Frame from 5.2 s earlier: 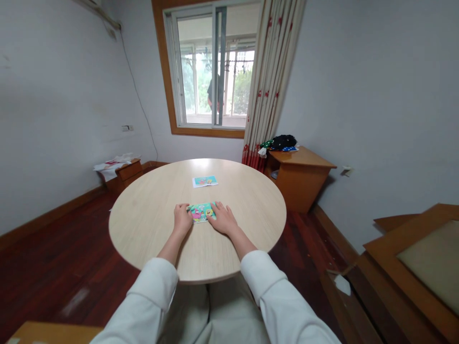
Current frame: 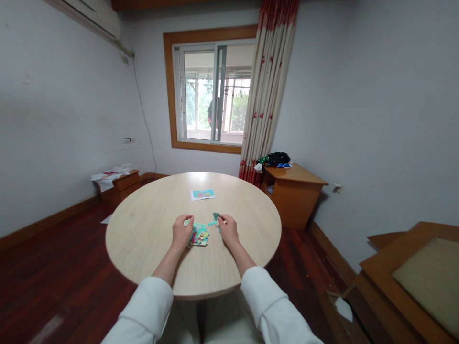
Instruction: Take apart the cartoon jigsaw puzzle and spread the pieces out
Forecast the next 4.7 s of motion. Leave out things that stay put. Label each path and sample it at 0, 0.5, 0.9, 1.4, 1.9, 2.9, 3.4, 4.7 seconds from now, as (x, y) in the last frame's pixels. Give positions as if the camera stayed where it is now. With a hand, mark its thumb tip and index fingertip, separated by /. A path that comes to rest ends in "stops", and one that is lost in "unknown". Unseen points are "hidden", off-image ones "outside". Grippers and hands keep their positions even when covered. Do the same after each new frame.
left hand: (194, 219)/(194, 218) (204, 220)/(203, 222) (202, 218)/(201, 220) (200, 220)/(197, 222) (202, 221)/(197, 222) (202, 221)/(199, 224) (202, 221)/(199, 222) (194, 230)/(198, 225)
right hand: (217, 218)/(215, 217) (206, 221)/(203, 223) (205, 217)/(203, 223) (204, 219)/(204, 220) (208, 218)/(205, 216) (205, 220)/(203, 224) (204, 220)/(203, 226) (201, 232)/(201, 223)

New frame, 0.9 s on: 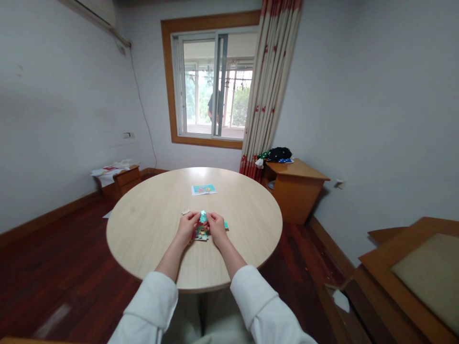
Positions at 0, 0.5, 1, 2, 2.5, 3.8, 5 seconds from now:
left hand: (203, 213)/(202, 215) (201, 215)/(197, 217) (202, 216)/(197, 217) (202, 216)/(199, 218) (202, 216)/(199, 217) (194, 224)/(198, 220) (195, 213)/(197, 215)
right hand: (205, 212)/(204, 217) (204, 214)/(204, 215) (208, 213)/(206, 211) (205, 215)/(203, 219) (204, 215)/(203, 221) (202, 226)/(202, 218) (213, 214)/(209, 220)

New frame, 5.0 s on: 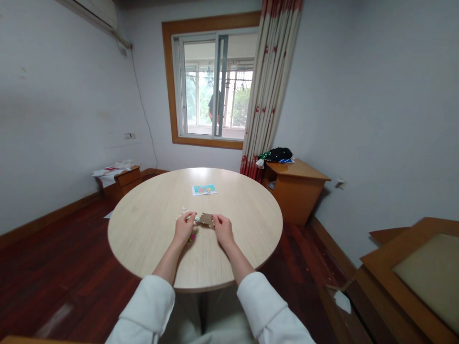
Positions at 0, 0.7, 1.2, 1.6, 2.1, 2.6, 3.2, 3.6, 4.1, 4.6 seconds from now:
left hand: (196, 213)/(198, 216) (203, 219)/(202, 216) (201, 219)/(199, 211) (203, 221)/(202, 214) (204, 221)/(202, 214) (206, 222)/(203, 216) (205, 220)/(203, 217) (202, 217)/(203, 219) (205, 219)/(205, 218) (207, 220)/(205, 212)
right hand: (214, 215)/(209, 220) (207, 217)/(204, 217) (206, 223)/(205, 214) (206, 222)/(206, 216) (209, 220)/(208, 218) (204, 223)/(205, 221) (209, 220)/(209, 220) (211, 220)/(210, 219) (212, 216)/(207, 222) (209, 218)/(207, 223)

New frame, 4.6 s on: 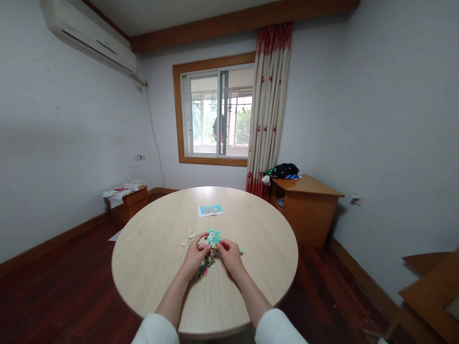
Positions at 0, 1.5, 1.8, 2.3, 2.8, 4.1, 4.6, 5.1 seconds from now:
left hand: (214, 245)/(211, 235) (210, 243)/(205, 244) (210, 244)/(205, 242) (210, 243)/(206, 240) (209, 243)/(205, 242) (209, 242)/(209, 238) (204, 244)/(203, 234) (207, 242)/(204, 234)
right hand: (216, 243)/(215, 248) (217, 240)/(216, 241) (213, 243)/(213, 245) (215, 242)/(213, 244) (212, 244)/(212, 246) (215, 241)/(212, 242) (205, 251)/(208, 252) (210, 246)/(209, 252)

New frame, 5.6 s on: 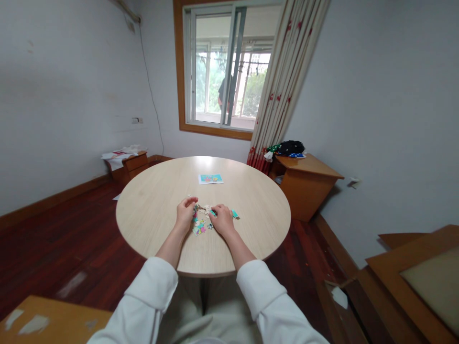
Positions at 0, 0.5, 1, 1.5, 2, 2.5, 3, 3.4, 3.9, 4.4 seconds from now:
left hand: (195, 203)/(197, 199) (199, 211)/(205, 206) (199, 211)/(202, 210) (206, 212)/(204, 207) (205, 207)/(204, 205) (205, 208)/(204, 209) (209, 208)/(208, 208) stops
right hand: (210, 213)/(209, 210) (207, 215)/(204, 209) (205, 217)/(199, 217) (210, 211)/(205, 204) (209, 210)/(205, 204) (208, 211)/(204, 206) (209, 208)/(207, 209) (212, 207)/(210, 209) stops

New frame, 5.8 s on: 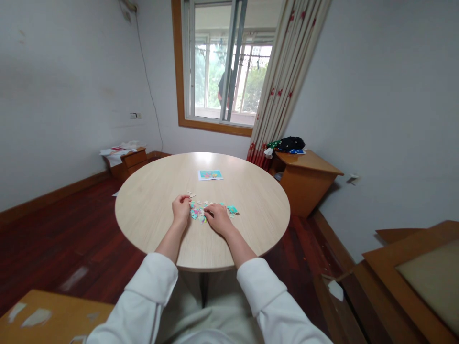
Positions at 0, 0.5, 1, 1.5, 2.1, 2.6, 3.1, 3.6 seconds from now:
cartoon jigsaw puzzle: (201, 211) (202, 210) (210, 209) stops
left hand: (187, 200)/(190, 197) (190, 199)/(192, 197) (208, 202)/(205, 204) (214, 209)/(210, 211) (209, 201)/(205, 206) stops
right hand: (203, 215)/(201, 212) (203, 217)/(202, 203) (216, 203)/(214, 198) (214, 201)/(212, 198) (212, 202)/(212, 203) stops

